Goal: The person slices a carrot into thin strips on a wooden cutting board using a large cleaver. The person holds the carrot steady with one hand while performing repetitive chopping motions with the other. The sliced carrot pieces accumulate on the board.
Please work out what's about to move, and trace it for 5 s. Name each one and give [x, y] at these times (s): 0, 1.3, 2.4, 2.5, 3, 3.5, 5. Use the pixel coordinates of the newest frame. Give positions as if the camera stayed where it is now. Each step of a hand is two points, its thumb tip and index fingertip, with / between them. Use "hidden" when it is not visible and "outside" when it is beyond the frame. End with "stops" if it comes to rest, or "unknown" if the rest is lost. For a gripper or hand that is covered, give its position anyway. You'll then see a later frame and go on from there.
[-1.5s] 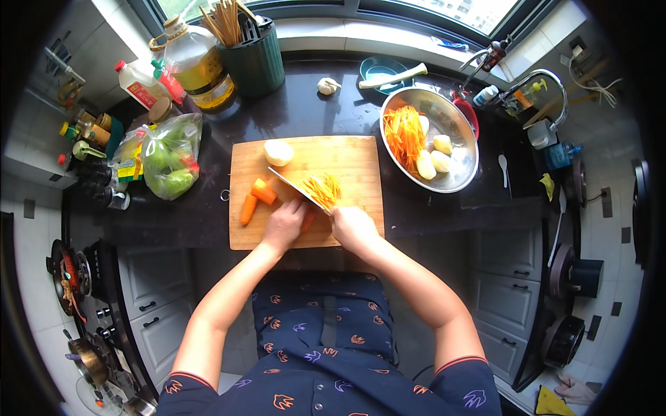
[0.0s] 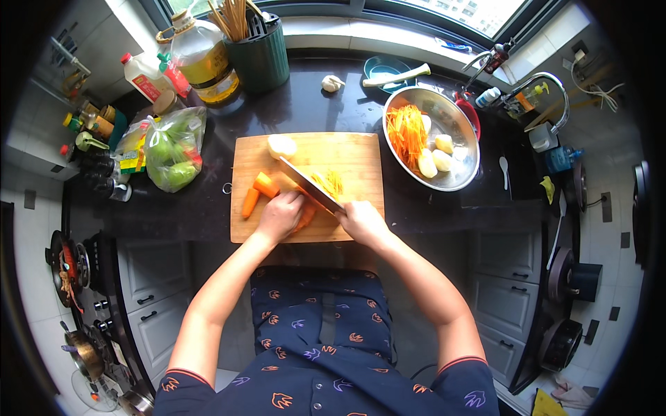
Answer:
large steel cleaver: [311, 186] [310, 198] [310, 198] [308, 198] [313, 207] [303, 200] [314, 209]
left hand: [302, 206]/[301, 203] [300, 223]/[302, 213] stops
right hand: [339, 214]/[342, 216] [345, 227]/[346, 227] [341, 225]/[345, 227] [340, 224]/[344, 226] [351, 232]/[353, 234] [337, 225]/[339, 227] [350, 233]/[353, 234]

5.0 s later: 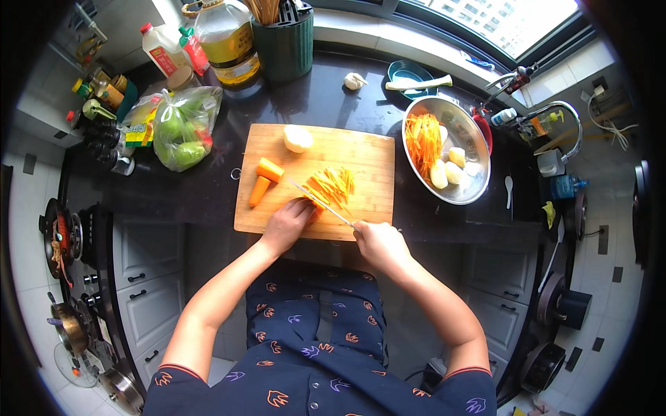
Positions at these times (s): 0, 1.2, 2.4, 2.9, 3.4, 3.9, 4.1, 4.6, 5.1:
large steel cleaver: [324, 205] [317, 205] [315, 200] [317, 207] [309, 198] [320, 208] [311, 201] [317, 207] [309, 198]
right hand: [357, 233]/[359, 235] [353, 231]/[352, 231] [345, 224]/[347, 225] [356, 235]/[357, 237] [346, 226]/[348, 227] [361, 235]/[361, 238] [347, 226]/[348, 228] [357, 233]/[359, 236] [345, 226]/[345, 227]

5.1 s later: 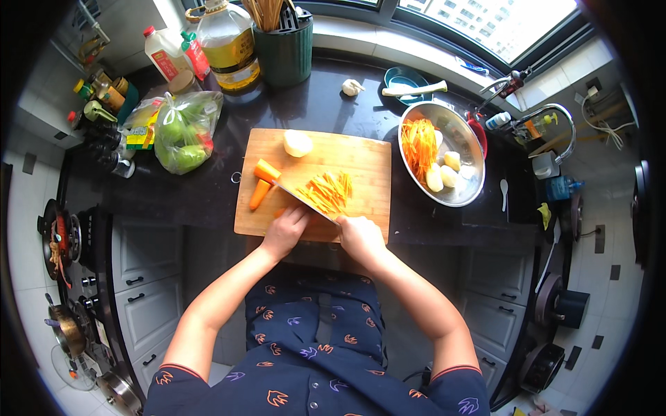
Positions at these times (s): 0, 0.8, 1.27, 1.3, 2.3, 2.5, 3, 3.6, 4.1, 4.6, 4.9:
right hand: [344, 229]/[344, 229] [348, 233]/[348, 236] [347, 231]/[349, 234] [348, 232]/[350, 235] [345, 233]/[347, 236] [352, 238]/[355, 242] [338, 230]/[340, 231] [342, 234]/[343, 235] [348, 236]/[351, 239] [336, 230]/[336, 230] [341, 230]/[344, 233]

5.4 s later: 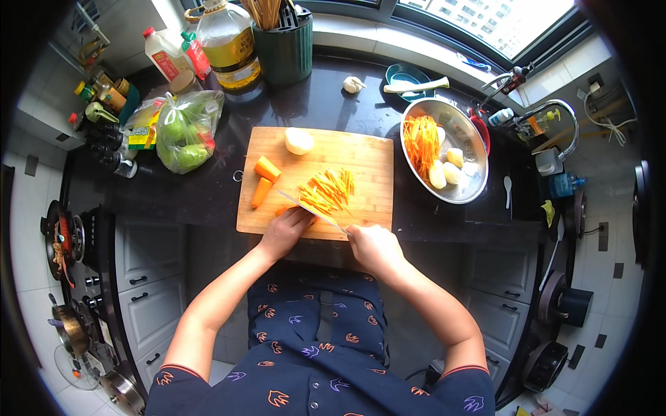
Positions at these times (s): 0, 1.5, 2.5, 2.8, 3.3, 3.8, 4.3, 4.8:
large steel cleaver: [312, 210] [312, 209] [311, 211] [303, 203] [309, 209] [304, 198] [311, 212] [305, 207]
right hand: [352, 236]/[355, 239] [349, 236]/[350, 238] [351, 237]/[352, 240] [339, 227]/[340, 229] [350, 236]/[353, 239] [336, 224]/[338, 227] [350, 240]/[350, 241] [344, 234]/[346, 237]

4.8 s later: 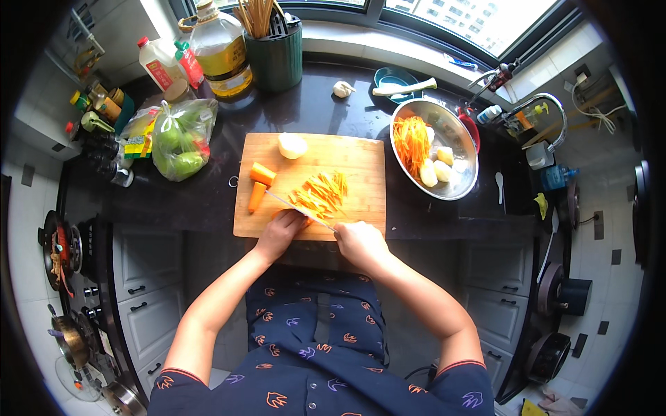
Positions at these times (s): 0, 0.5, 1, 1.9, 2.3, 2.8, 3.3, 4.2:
large steel cleaver: [301, 210] [298, 210] [311, 216] [306, 216] [297, 208] [314, 219] [302, 209] [302, 209]

